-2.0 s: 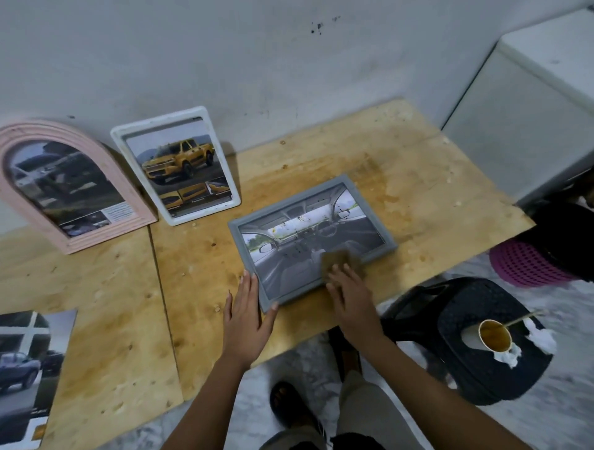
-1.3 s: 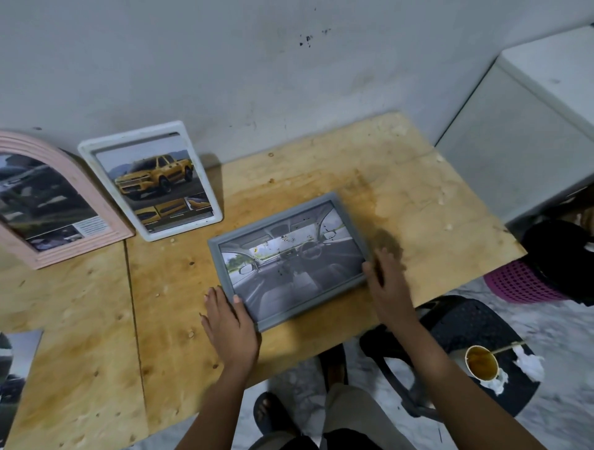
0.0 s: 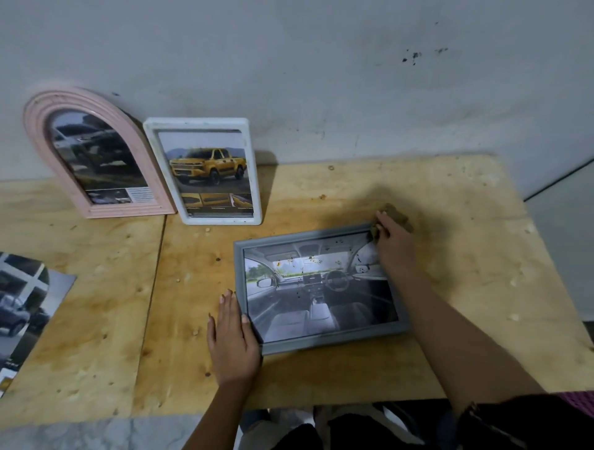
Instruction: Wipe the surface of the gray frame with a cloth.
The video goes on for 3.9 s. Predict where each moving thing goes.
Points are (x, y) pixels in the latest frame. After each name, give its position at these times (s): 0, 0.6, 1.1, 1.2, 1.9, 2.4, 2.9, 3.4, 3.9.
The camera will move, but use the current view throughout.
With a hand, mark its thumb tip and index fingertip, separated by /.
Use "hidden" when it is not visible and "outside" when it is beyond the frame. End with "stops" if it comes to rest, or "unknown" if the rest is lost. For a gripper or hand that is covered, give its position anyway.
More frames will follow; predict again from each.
brown cloth: (393, 219) (380, 260) (373, 252) (371, 250) (359, 252) (345, 253) (323, 256) (292, 265) (281, 273)
left hand: (244, 315)/(231, 294) (267, 319)/(236, 291) (264, 319)/(234, 291) (263, 318)/(235, 292) (265, 318)/(237, 292) (264, 318)/(237, 292) (264, 318)/(237, 293) (260, 318)/(234, 293) (257, 321)/(233, 293)
right hand: (384, 228)/(380, 214) (372, 271)/(378, 250) (346, 254)/(364, 239) (346, 253)/(360, 238) (339, 254)/(344, 241) (325, 257)/(326, 246) (304, 265)/(301, 252) (284, 278)/(269, 265) (278, 288)/(261, 284)

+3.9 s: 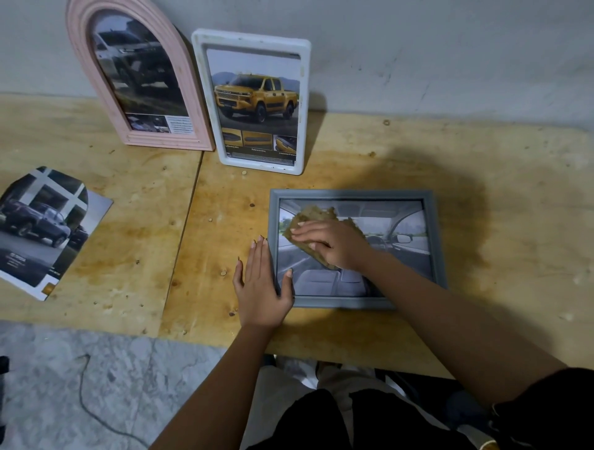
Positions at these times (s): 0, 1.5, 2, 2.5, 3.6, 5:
brown cloth: (317, 227) (378, 228) (323, 269) (483, 256) (488, 279) (488, 279)
gray rectangular picture frame: (355, 248) (355, 248) (355, 248) (355, 248) (352, 263) outside
left hand: (287, 271)/(265, 239) (292, 270)/(266, 238) (288, 273)/(264, 240) (283, 268)/(266, 240) (276, 243)/(272, 239) outside
right hand: (312, 242)/(295, 236) (384, 224)/(375, 212) (328, 274)/(313, 274) (495, 254)/(492, 234) (437, 258)/(434, 278) (46, 109)/(54, 122)

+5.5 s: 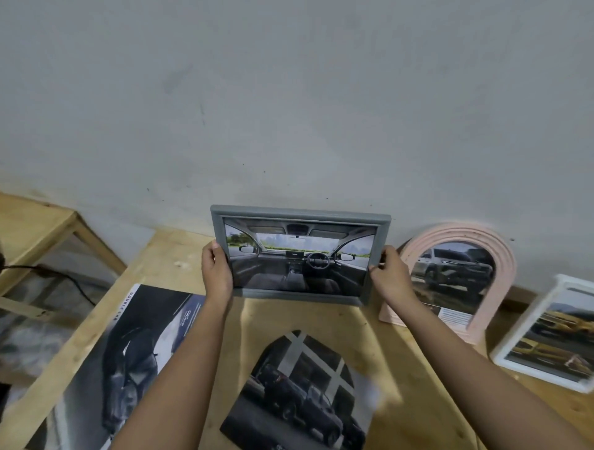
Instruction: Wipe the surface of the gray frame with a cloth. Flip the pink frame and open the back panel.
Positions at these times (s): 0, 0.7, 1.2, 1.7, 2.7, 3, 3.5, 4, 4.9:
pink arched picture frame: (452, 281) (452, 281) (452, 281) (444, 277) (576, 407) outside outside outside outside
arched print of silver truck and dashboard: (451, 282) (451, 282) (451, 282) (444, 279) (590, 420) hidden hidden hidden hidden
left hand: (215, 243)/(225, 245) (232, 228)/(239, 233) (260, 230)/(251, 224) (401, 253)/(396, 240) (532, 341)/(550, 347) outside (501, 425)/(502, 414) (473, 417)/(461, 399) outside/(440, 447)
right hand: (375, 267)/(374, 259) (372, 250)/(380, 250) (384, 261)/(387, 245) (500, 283)/(506, 270) outside outside outside outside outside/(441, 443)

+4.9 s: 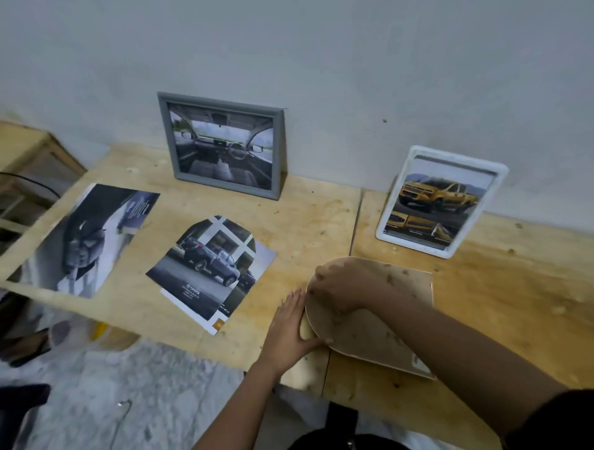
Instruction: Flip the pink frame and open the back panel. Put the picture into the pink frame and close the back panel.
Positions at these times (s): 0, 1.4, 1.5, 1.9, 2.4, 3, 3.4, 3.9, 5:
brown arched back panel: (373, 315) (377, 320) (376, 319) (377, 320) (377, 322) (372, 322) (374, 313) (429, 274) (515, 310)
left hand: (334, 337)/(304, 285) (335, 341)/(303, 287) (335, 341)/(303, 286) (336, 343)/(303, 287) (336, 345)/(303, 288) (331, 346)/(302, 293) (331, 345)/(303, 293) (337, 342)/(305, 291) (335, 341)/(307, 296)
right hand: (330, 307)/(308, 283) (328, 296)/(298, 278) (328, 296)/(296, 278) (326, 294)/(296, 277) (325, 296)/(299, 278) (328, 293)/(309, 280) (324, 285)/(321, 280) (520, 229)/(512, 238) (470, 332)/(464, 343)

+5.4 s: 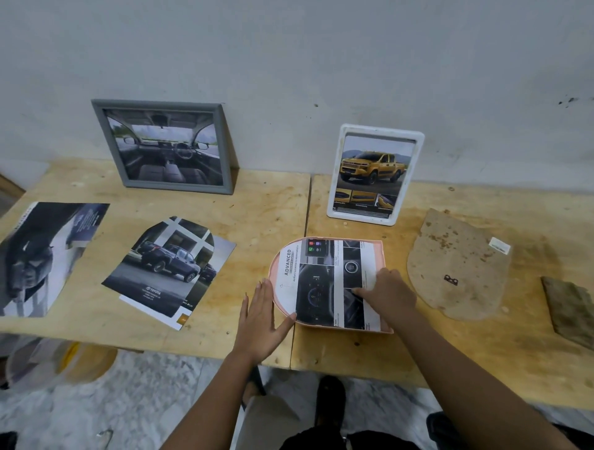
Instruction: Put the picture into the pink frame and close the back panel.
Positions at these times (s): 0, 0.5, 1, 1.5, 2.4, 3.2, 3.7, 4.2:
arched print of silver truck and dashboard: (329, 284) (337, 285) (333, 252) (225, 227) (37, 244) (50, 248) (54, 254) (56, 249)
left hand: (297, 313)/(267, 277) (295, 314)/(267, 277) (273, 272)/(269, 268) (207, 266)/(207, 259) outside (47, 258)/(44, 240) (63, 259)/(55, 246) (79, 238)/(82, 234)
right hand: (354, 288)/(377, 279) (376, 276)/(381, 281) (369, 263)/(366, 255) (257, 253)/(255, 240) (57, 271)/(61, 256) (146, 229)/(156, 231) (165, 262)/(206, 260) (179, 237)/(182, 233)

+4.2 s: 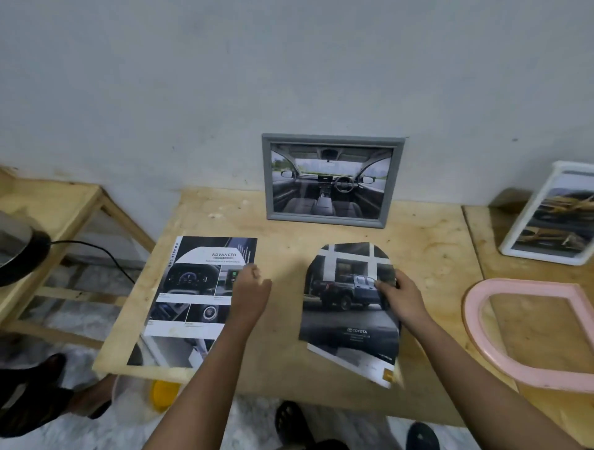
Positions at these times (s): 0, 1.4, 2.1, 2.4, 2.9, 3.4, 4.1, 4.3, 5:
brown arched back panel: outside outside outside outside outside outside outside (577, 335) (542, 329)
arched print of dark pickup truck: (351, 302) (542, 334) (525, 328) (533, 331) (522, 328) (522, 328) (522, 328) hidden hidden
left hand: (263, 281)/(259, 274) (516, 329)/(489, 306) (541, 356)/(517, 317) (569, 335)/(548, 311) outside outside outside/(593, 291) (555, 331)/(546, 317) (502, 331)/(487, 321)
right hand: (377, 281)/(375, 275) outside (574, 360)/(574, 331) outside outside outside outside outside outside

